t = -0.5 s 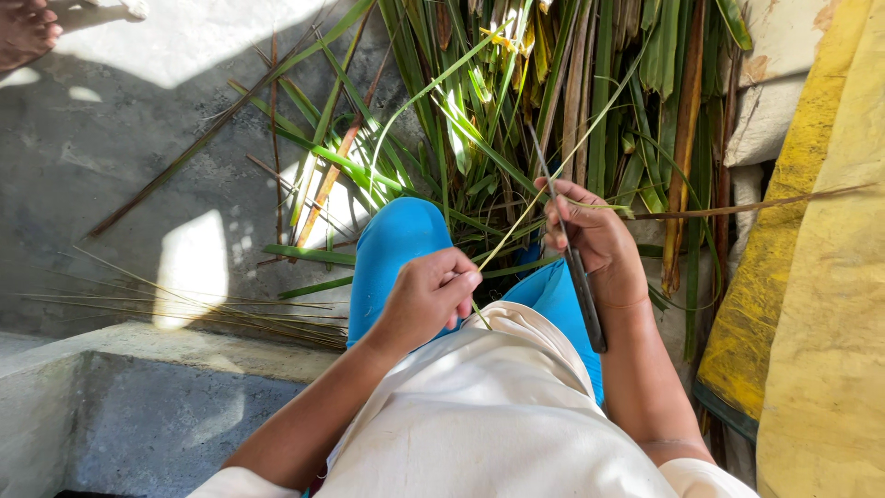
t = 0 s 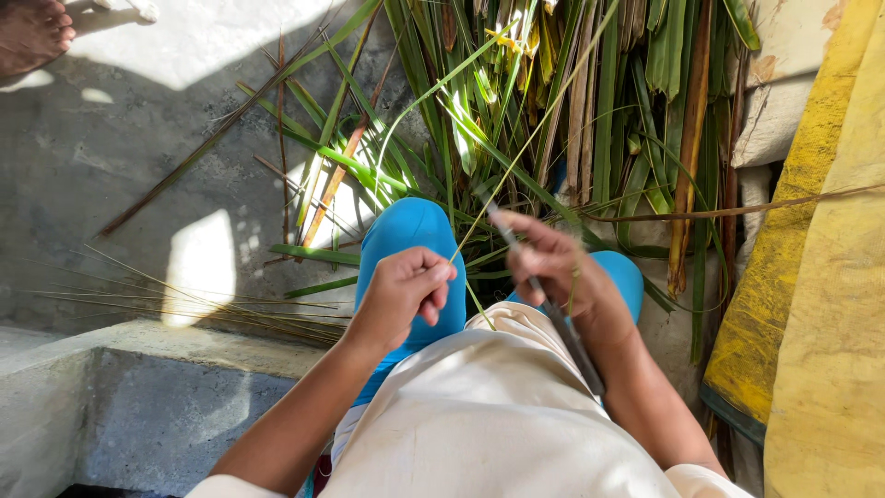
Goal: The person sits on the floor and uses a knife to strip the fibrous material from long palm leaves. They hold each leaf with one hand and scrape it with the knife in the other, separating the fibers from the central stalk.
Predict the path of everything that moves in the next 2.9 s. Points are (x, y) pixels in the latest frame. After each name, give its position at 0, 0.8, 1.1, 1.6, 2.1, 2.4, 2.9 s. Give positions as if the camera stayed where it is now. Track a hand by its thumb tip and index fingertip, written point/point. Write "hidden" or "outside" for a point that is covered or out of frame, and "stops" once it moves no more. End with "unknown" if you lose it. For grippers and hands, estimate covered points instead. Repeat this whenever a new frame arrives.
knife with dark handle: (545, 299) (539, 293) (590, 244) (561, 277) (583, 256) (545, 281) (551, 289)
thin palm leaf midrib: (523, 149) (544, 150) (553, 188) (587, 156) (509, 222) (535, 197) (514, 203)
left hand: (445, 270)/(451, 277) (466, 267)/(472, 274) (435, 316)/(441, 325) (458, 277)/(460, 296) (369, 313)/(367, 323) (474, 251)/(470, 261) (474, 251)/(475, 259)
right hand: (526, 256)/(502, 216) (519, 256)/(500, 217) (579, 200)/(566, 163) (550, 238)/(538, 199) (577, 212)/(570, 174) (535, 247)/(529, 210) (527, 247)/(511, 208)

